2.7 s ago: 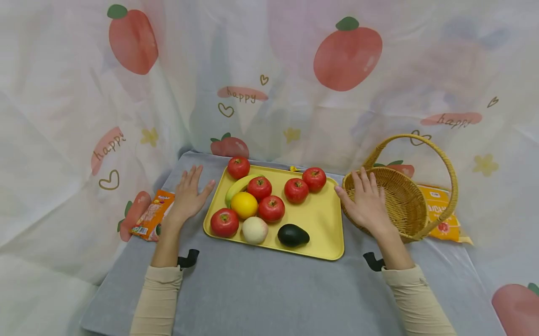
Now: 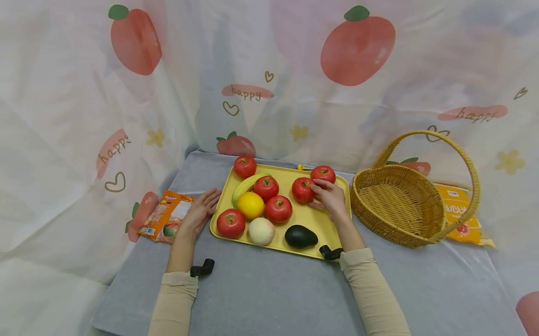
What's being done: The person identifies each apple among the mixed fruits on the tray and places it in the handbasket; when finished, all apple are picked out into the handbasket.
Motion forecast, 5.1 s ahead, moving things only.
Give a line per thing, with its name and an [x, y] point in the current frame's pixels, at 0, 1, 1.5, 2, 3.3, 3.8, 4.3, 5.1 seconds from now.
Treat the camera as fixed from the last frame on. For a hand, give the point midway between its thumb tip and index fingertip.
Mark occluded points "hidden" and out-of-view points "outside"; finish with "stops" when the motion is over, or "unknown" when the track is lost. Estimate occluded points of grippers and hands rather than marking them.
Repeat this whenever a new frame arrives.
red apple: [303, 190] [303, 191] [304, 190] [308, 188] [319, 179] [328, 172] [340, 167] [358, 167]
right hand: [322, 182] [321, 183] [322, 182] [327, 180] [338, 171] [348, 165] [361, 161] [377, 160]

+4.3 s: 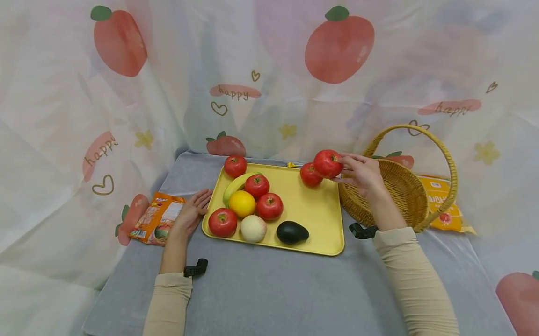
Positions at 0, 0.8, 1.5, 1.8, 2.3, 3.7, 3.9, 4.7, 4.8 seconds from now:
red apple: [328, 163] [345, 163] [355, 168] [358, 171] [362, 176] [359, 185] stops
right hand: [347, 156] [363, 155] [373, 161] [376, 163] [379, 168] [375, 178] [378, 176] [376, 158] [370, 158]

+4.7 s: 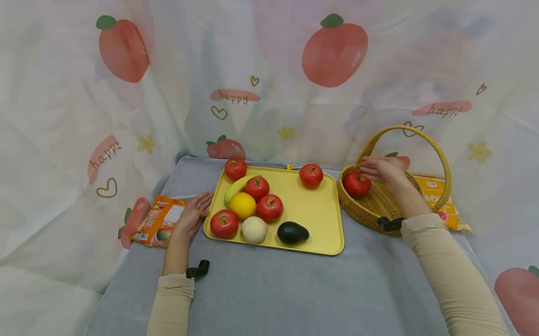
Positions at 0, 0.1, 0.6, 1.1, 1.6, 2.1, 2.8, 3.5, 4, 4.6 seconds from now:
red apple: [311, 175] [311, 175] [311, 175] [311, 175] [309, 176] [302, 177] [297, 180] [296, 177] [299, 175] [308, 170]
right hand: [372, 158] [367, 158] [349, 157] [335, 160] [327, 166] [317, 171] [312, 173] [311, 169] [315, 167] [323, 163]

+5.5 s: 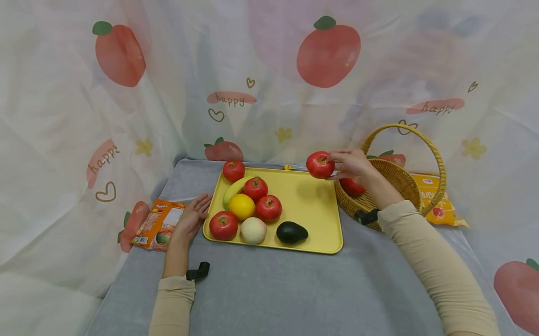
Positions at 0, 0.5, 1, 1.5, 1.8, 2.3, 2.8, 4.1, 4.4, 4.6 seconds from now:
red apple: [320, 165] [331, 162] [345, 162] [354, 161] [358, 162] [365, 164] [373, 166] [375, 176] stops
right hand: [335, 156] [346, 153] [360, 152] [368, 154] [372, 154] [379, 156] [389, 158] [396, 168] stops

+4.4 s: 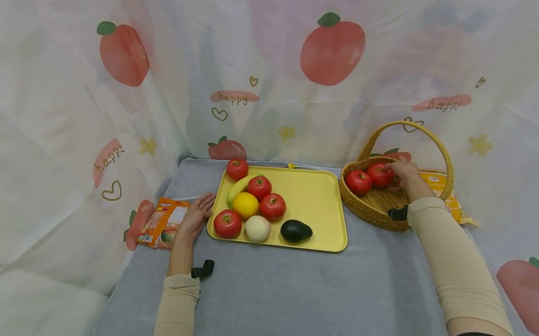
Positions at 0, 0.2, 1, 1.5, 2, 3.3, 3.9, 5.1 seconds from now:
right hand: [401, 166] [398, 164] [389, 157] [376, 156] [363, 158] [318, 175] [304, 184] [290, 194]

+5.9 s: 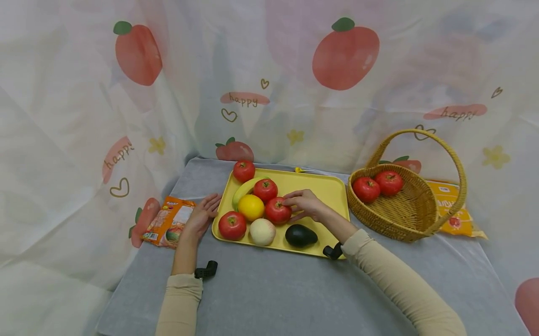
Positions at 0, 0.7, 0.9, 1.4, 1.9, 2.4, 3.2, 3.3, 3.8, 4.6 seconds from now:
red apple: [278, 211] [278, 210] [279, 208] [281, 202] [288, 199] [298, 197] [319, 193] [323, 193] [337, 193] [357, 191]
right hand: [292, 201] [292, 200] [293, 198] [297, 194] [303, 190] [313, 188] [336, 184] [338, 184] [354, 183] [372, 182]

